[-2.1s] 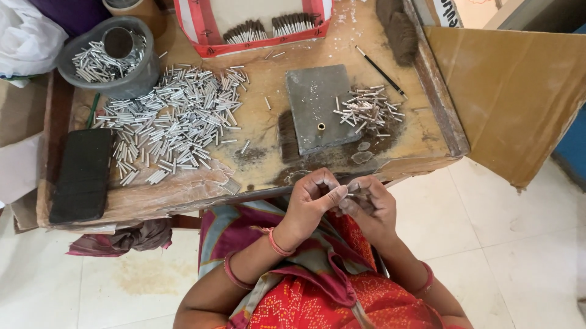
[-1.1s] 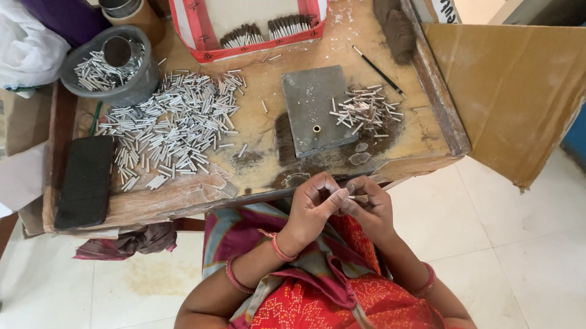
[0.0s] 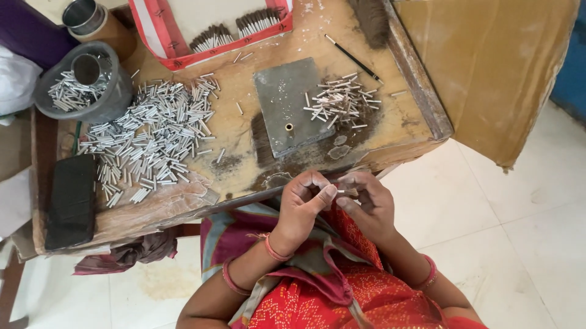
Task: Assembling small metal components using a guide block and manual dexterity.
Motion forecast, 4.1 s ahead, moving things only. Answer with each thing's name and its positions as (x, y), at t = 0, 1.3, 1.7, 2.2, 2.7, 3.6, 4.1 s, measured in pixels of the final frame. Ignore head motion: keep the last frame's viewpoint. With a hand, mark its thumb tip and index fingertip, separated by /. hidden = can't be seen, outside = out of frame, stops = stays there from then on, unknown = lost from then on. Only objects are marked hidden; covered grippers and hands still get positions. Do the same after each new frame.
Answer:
small silver tube with bristles: (342, 191) (324, 199) (324, 205) (322, 202) (319, 200) (310, 188) (334, 140)
left hand: (332, 188)/(328, 193) (320, 198)/(315, 201) (320, 202)/(315, 204) (316, 196)/(312, 206) (316, 194)/(311, 203) (311, 188)/(303, 191) (295, 179)/(265, 117)
right hand: (342, 199)/(344, 185) (331, 203)/(331, 194) (330, 204)/(332, 199) (330, 205)/(329, 196) (327, 202)/(325, 195) (320, 191)/(318, 178) (375, 111)/(381, 96)

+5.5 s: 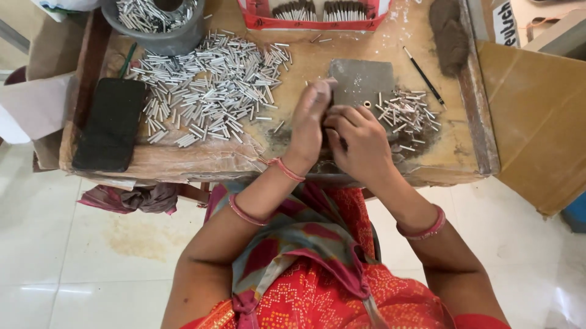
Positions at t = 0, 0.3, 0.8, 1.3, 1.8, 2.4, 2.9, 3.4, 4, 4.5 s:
small silver tube: (279, 126) (279, 126) (279, 126) (279, 126) (279, 126) (279, 126) (279, 126) (309, 143) (353, 167) (352, 178)
tuft of brown bristles: hidden (320, 112) (322, 126) (361, 171) (356, 175) (312, 141) (338, 160) (341, 162) (357, 167) hidden
left hand: (324, 88)/(334, 83) (314, 118)/(314, 111) (317, 132)/(316, 126) (350, 177)/(355, 169) (351, 176)/(346, 170) (299, 137)/(296, 138) (335, 161)/(334, 163) (270, 130)/(274, 123) (340, 171)/(351, 161) (351, 189)/(360, 178)
right hand: (333, 131)/(328, 124) (327, 130)/(325, 119) (334, 124)/(335, 117) (363, 173)/(357, 170) (357, 176)/(363, 173) (323, 151)/(325, 142) (342, 165)/(343, 158) (343, 161)/(345, 156) (367, 172)/(362, 169) (370, 182)/(365, 177)

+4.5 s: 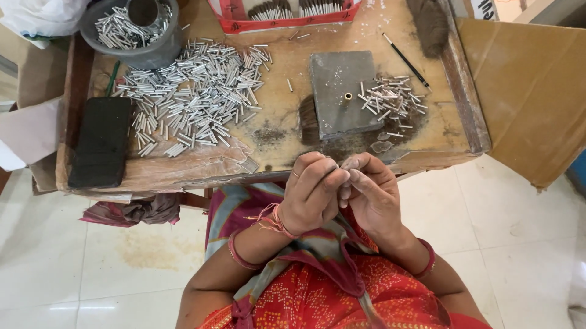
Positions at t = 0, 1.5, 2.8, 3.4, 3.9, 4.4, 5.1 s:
small silver tube: (340, 169) (359, 189) (355, 188) (358, 184) (363, 182) stops
left hand: (339, 180)/(345, 168) (352, 194)/(346, 191) (352, 192)/(345, 192) (355, 190)/(348, 187) (358, 189)/(352, 186) (362, 190)/(356, 186) (361, 193)/(353, 190)
right hand: (359, 171)/(354, 166) (369, 192)/(368, 190) (357, 193)/(358, 189) (364, 193)/(364, 186) stops

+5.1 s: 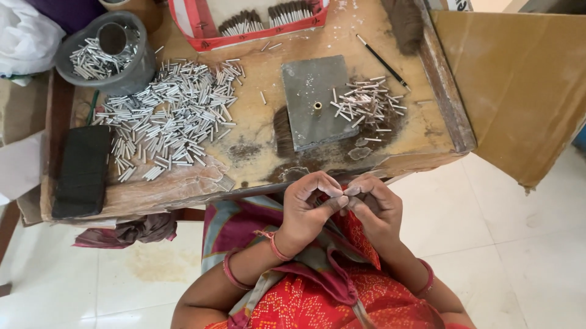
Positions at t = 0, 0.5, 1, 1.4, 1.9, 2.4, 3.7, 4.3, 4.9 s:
small silver tube: (344, 192) (332, 192) (323, 196) (327, 195) (330, 194) (333, 194) (339, 191) (329, 191) (240, 156)
left hand: (345, 200)/(337, 198) (335, 198)/(325, 197) (334, 200)/(324, 199) (336, 198)/(325, 198) (337, 197)/(326, 196) (339, 196)/(330, 196) (336, 190)/(333, 196) (327, 185)/(326, 193) (306, 185)/(307, 173)
right hand: (354, 200)/(351, 194) (344, 200)/(343, 194) (340, 200)/(339, 193) (343, 200)/(342, 192) (345, 200)/(342, 189) (346, 200)/(346, 188) (349, 196)/(349, 190) (345, 194)/(342, 186) (333, 171)/(337, 131)

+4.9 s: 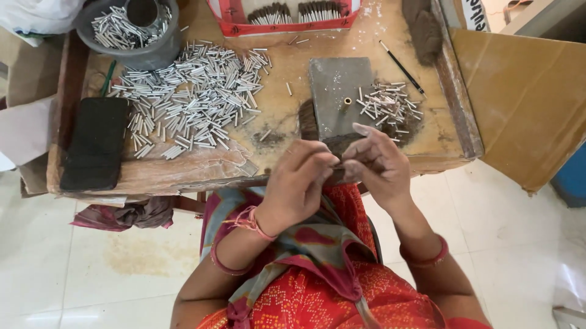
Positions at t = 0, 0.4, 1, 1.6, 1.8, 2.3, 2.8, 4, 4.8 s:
small silver tube: (288, 89) (288, 89) (288, 89) (288, 89) (288, 89) hidden hidden (334, 178) (328, 184)
tuft of brown bristles: (338, 164) (307, 146) (311, 148) (345, 177) (344, 174) (342, 156) (341, 154) (342, 179) (337, 183)
left hand: (327, 170)/(333, 158) (298, 150)/(302, 142) (302, 149)/(305, 142) (339, 179)/(337, 176) (340, 178)/(337, 178) (283, 93)/(294, 76) (281, 155)/(289, 139) (332, 188)/(339, 183) (328, 186)/(319, 183)
right hand: (350, 161)/(357, 123) (356, 149)/(352, 129) (334, 170)/(335, 162) (346, 178)/(349, 176) (340, 184)/(345, 175) (348, 153)/(348, 153) (342, 153)/(346, 150) (349, 189)/(349, 181) (340, 184)/(339, 183)

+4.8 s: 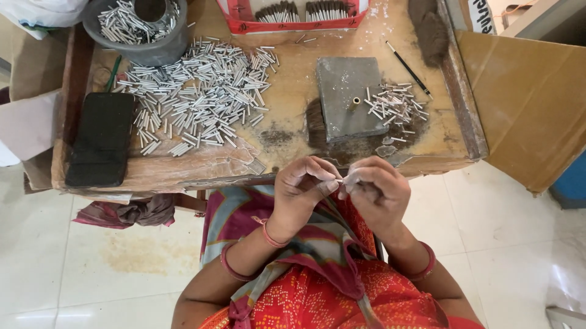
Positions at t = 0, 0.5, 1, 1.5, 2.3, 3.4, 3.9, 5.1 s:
small silver tube: (338, 181) (340, 177) (349, 184) (351, 190) (354, 197) (349, 183) (350, 181) (377, 179)
tuft of brown bristles: (345, 181) hidden hidden hidden hidden hidden hidden (388, 179)
left hand: (336, 184)/(328, 181) (335, 181)/(329, 177) (339, 180)/(337, 185) (347, 194)/(340, 191) (353, 203)/(344, 200) (347, 188)/(338, 188) (346, 186)/(338, 186) (341, 178)/(336, 180)
right hand: (348, 182)/(347, 181) (345, 184)/(346, 165) (356, 186)/(359, 180) (356, 192)/(361, 189) (360, 201)/(363, 195) (354, 187)/(349, 181) (353, 186)/(351, 179) (377, 179)/(374, 177)

